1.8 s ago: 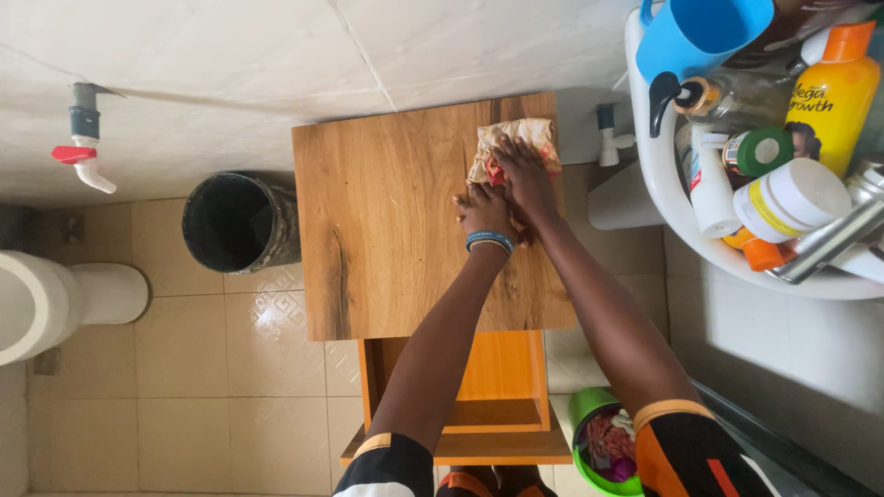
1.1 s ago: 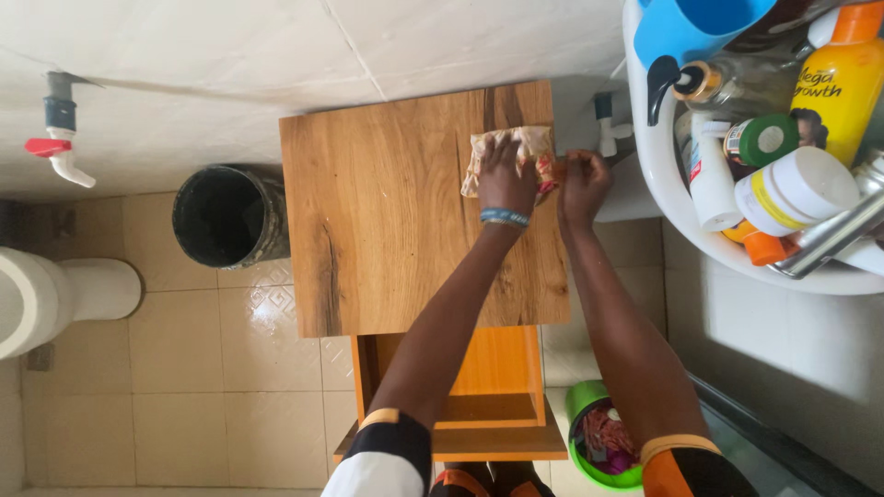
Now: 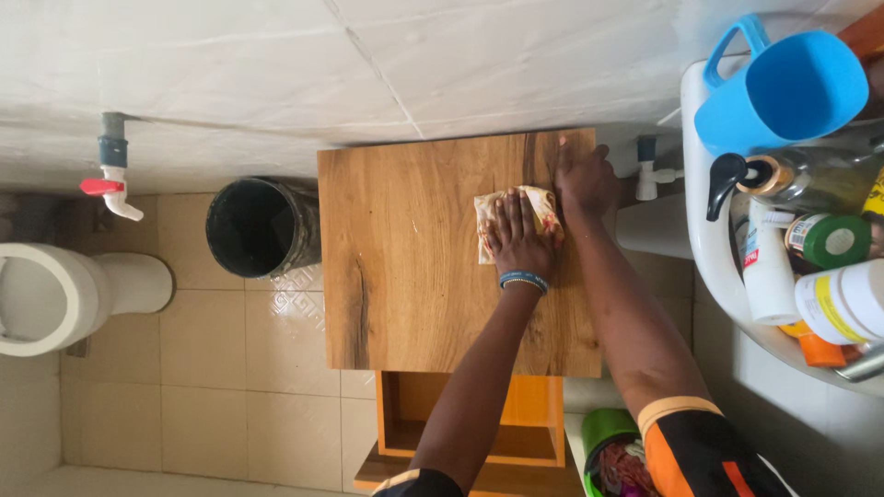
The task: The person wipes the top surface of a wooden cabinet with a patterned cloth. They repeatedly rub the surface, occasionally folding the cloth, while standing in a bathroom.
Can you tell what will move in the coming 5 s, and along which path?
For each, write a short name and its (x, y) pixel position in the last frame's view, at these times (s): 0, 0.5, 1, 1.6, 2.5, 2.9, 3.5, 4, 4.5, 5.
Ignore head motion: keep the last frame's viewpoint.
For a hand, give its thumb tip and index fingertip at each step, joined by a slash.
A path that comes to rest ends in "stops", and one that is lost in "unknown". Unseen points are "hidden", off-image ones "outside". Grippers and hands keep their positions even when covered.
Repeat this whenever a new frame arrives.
patterned cream and red cloth: (515, 222) (511, 198) (507, 170) (496, 156) (459, 193) (462, 168) (479, 162) (481, 179) (484, 174) (458, 166)
left hand: (550, 228)/(517, 195) (552, 199)/(515, 164) (543, 177)/(520, 139) (526, 167)/(512, 126) (495, 191)/(461, 161) (498, 163)/(464, 132) (544, 160)/(489, 122) (518, 194)/(514, 169) (519, 181)/(511, 146) (488, 159)/(473, 127)

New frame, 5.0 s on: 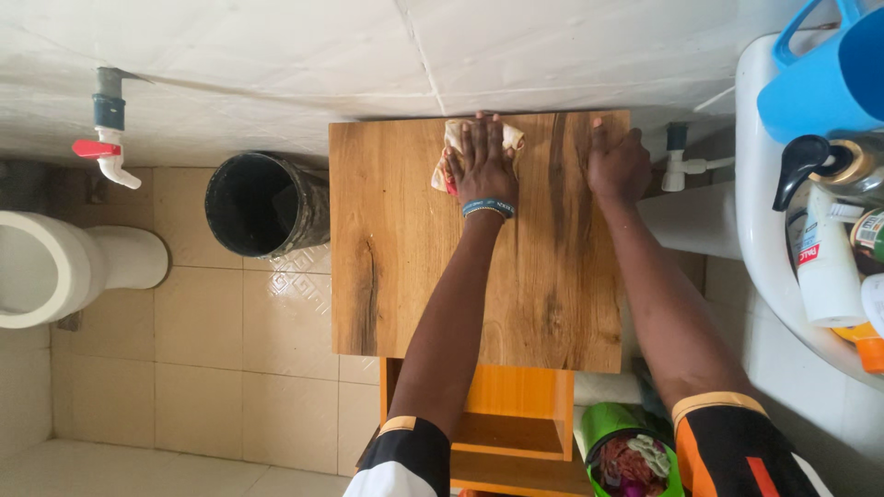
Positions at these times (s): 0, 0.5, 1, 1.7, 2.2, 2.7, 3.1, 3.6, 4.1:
patterned cream and red cloth: (477, 152) (469, 172) (476, 143) (465, 136) (474, 185) (477, 187) (475, 172) (474, 214) (476, 206)
left hand: (509, 145)/(495, 110) (491, 180)/(495, 155) (505, 161)/(501, 125) (493, 141)/(477, 105) (508, 196)/(488, 162) (515, 197)/(490, 162) (514, 178)/(487, 145) (513, 215)/(480, 186) (516, 214)/(485, 183)
right hand: (594, 121)/(620, 142) (596, 123)/(623, 143) (592, 125)/(623, 143) (599, 120)/(624, 142) (600, 118)/(626, 140) (597, 120)/(624, 138) (601, 119)/(628, 137) (564, 137)/(588, 104) (519, 128)/(561, 98)

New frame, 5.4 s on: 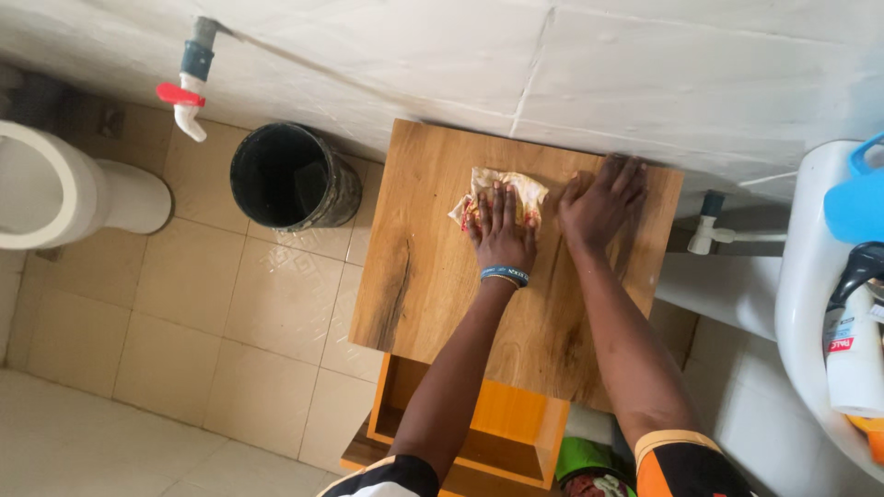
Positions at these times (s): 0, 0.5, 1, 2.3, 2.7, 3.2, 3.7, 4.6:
patterned cream and red cloth: (499, 200) (500, 179) (511, 171) (460, 151) (441, 148) (421, 141) (416, 136) (408, 147)
left hand: (531, 219)/(507, 185) (541, 187)/(522, 151) (540, 187)/(543, 156) (487, 153)/(468, 124) (465, 142)/(437, 117) (445, 131)/(405, 111) (431, 133)/(395, 112) (413, 149)/(381, 126)

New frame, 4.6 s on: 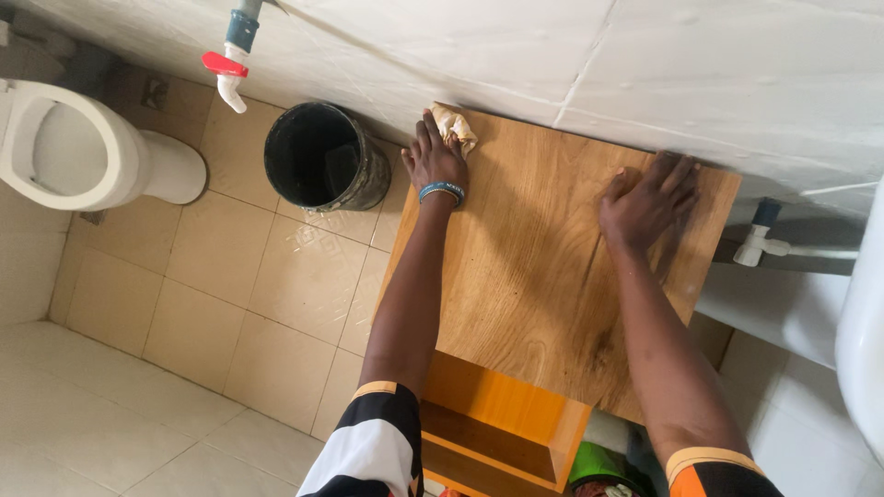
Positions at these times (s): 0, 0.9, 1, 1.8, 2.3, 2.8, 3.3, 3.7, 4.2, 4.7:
patterned cream and red cloth: (447, 133) (448, 173) (451, 179) (481, 238) (491, 263) (497, 285) (513, 331) (522, 368) (442, 313) (393, 255)
left hand: (453, 135)/(422, 109) (461, 190)/(451, 155) (462, 204)/(459, 165) (493, 262)/(492, 227) (504, 288)/(502, 252) (507, 312)/(510, 276) (516, 358)/(527, 324) (519, 390)/(536, 364) (415, 306)/(449, 285) (388, 257)/(388, 238)
right hand: (625, 171)/(671, 150) (624, 172)/(672, 152) (625, 173)/(673, 152) (629, 173)/(678, 153) (630, 174)/(679, 150) (628, 176)/(654, 150) (646, 189)/(643, 184) (630, 201)/(635, 196) (624, 205)/(634, 193) (628, 208)/(639, 195)

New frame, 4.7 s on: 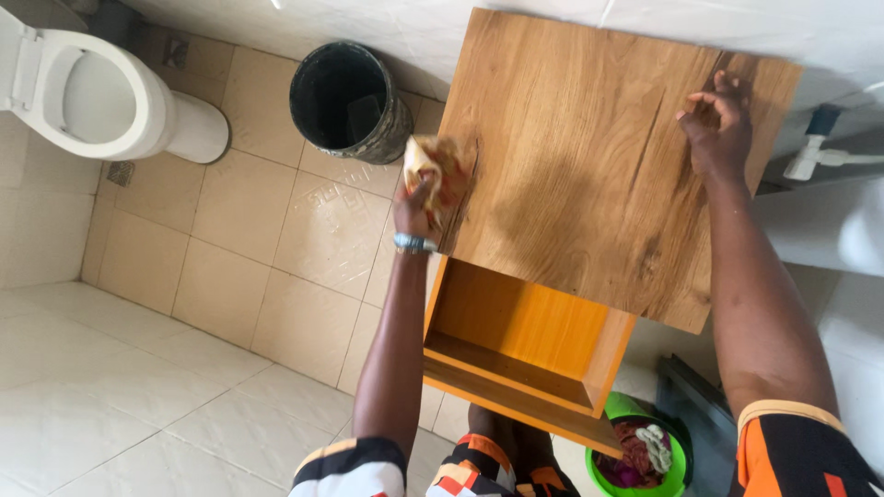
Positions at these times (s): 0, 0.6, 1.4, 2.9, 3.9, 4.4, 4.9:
patterned cream and red cloth: (434, 177) (479, 125) (470, 143) (449, 219) (462, 262) (463, 250) (408, 234)
left hand: (430, 177)/(427, 161) (479, 153)/(487, 111) (500, 147)/(478, 106) (473, 222)/(438, 188) (498, 290)/(463, 229) (484, 272)/(466, 226) (404, 220)/(395, 208)
right hand: (678, 117)/(689, 103) (676, 121)/(692, 98) (673, 130)/(691, 101) (678, 129)/(696, 99) (667, 241)/(677, 237) (646, 254)/(687, 251) (633, 247)/(684, 249)

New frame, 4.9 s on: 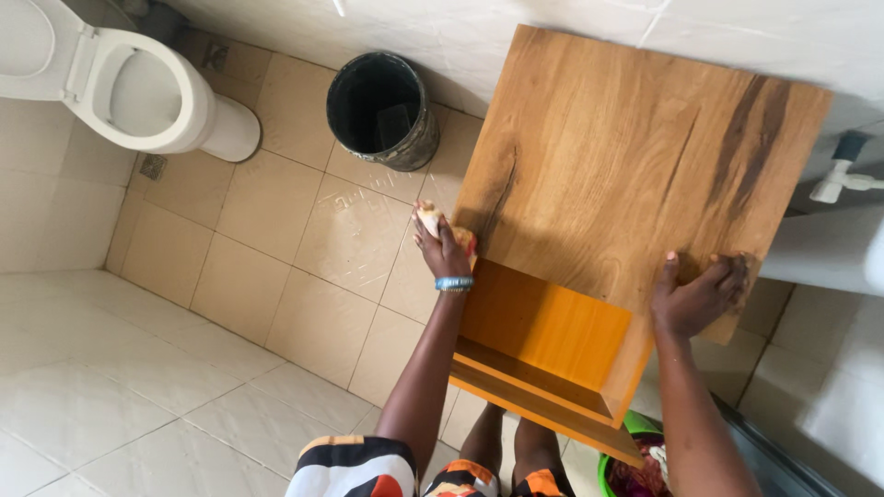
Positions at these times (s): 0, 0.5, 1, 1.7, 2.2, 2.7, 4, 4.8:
patterned cream and red cloth: (445, 233) (468, 179) (494, 149) (574, 142) (607, 163) (616, 222) (585, 287) (599, 286)
left hand: (443, 219)/(433, 208) (497, 170)/(457, 144) (524, 150)/(499, 111) (604, 155)/(600, 108) (627, 193)/(640, 143) (638, 254)/(656, 209) (590, 294)/(608, 278) (568, 279)/(602, 253)
right hand: (668, 252)/(718, 257) (667, 246)/(710, 250) (662, 248)/(710, 246) (667, 246)/(717, 247) (679, 244)/(717, 247) (690, 249)/(737, 243) (686, 251)/(729, 248) (686, 249)/(728, 247)

